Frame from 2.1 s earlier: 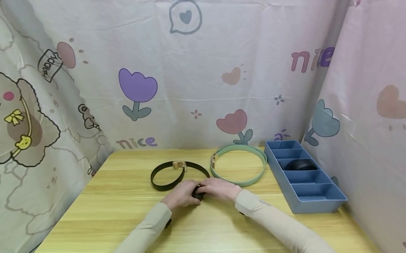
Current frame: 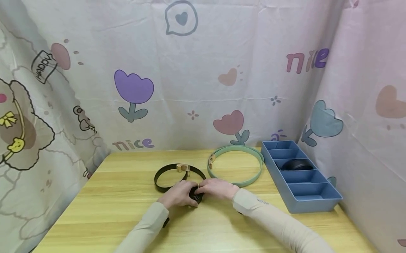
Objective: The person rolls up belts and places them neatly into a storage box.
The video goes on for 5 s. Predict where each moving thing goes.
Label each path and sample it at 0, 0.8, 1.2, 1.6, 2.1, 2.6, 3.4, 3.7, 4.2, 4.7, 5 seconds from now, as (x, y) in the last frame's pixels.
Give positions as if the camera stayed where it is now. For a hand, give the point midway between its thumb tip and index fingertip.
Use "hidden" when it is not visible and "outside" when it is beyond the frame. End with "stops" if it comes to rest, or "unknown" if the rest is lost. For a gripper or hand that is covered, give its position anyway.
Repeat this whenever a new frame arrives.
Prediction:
left hand: (194, 202) (195, 195) (178, 184) (156, 186) (166, 189) (147, 189) (180, 196) (191, 199) (193, 201) stops

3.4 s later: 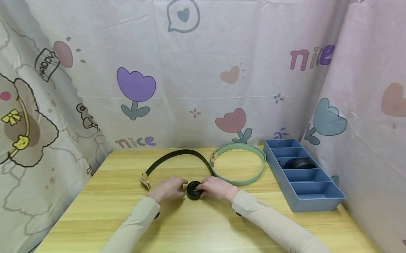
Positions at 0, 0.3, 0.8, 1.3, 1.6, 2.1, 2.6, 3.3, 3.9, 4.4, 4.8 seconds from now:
left hand: (182, 194) (193, 197) (195, 199) (196, 199) (196, 199) (197, 199) (196, 200) (195, 198) stops

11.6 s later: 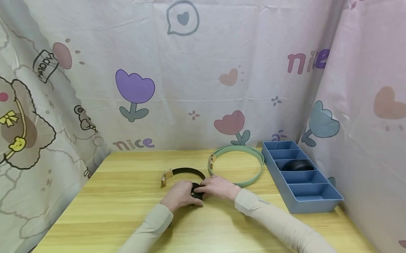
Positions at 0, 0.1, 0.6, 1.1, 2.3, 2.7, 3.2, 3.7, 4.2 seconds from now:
left hand: (193, 202) (193, 201) (193, 199) (193, 198) (193, 194) (194, 194) (194, 194) (181, 176) (180, 183)

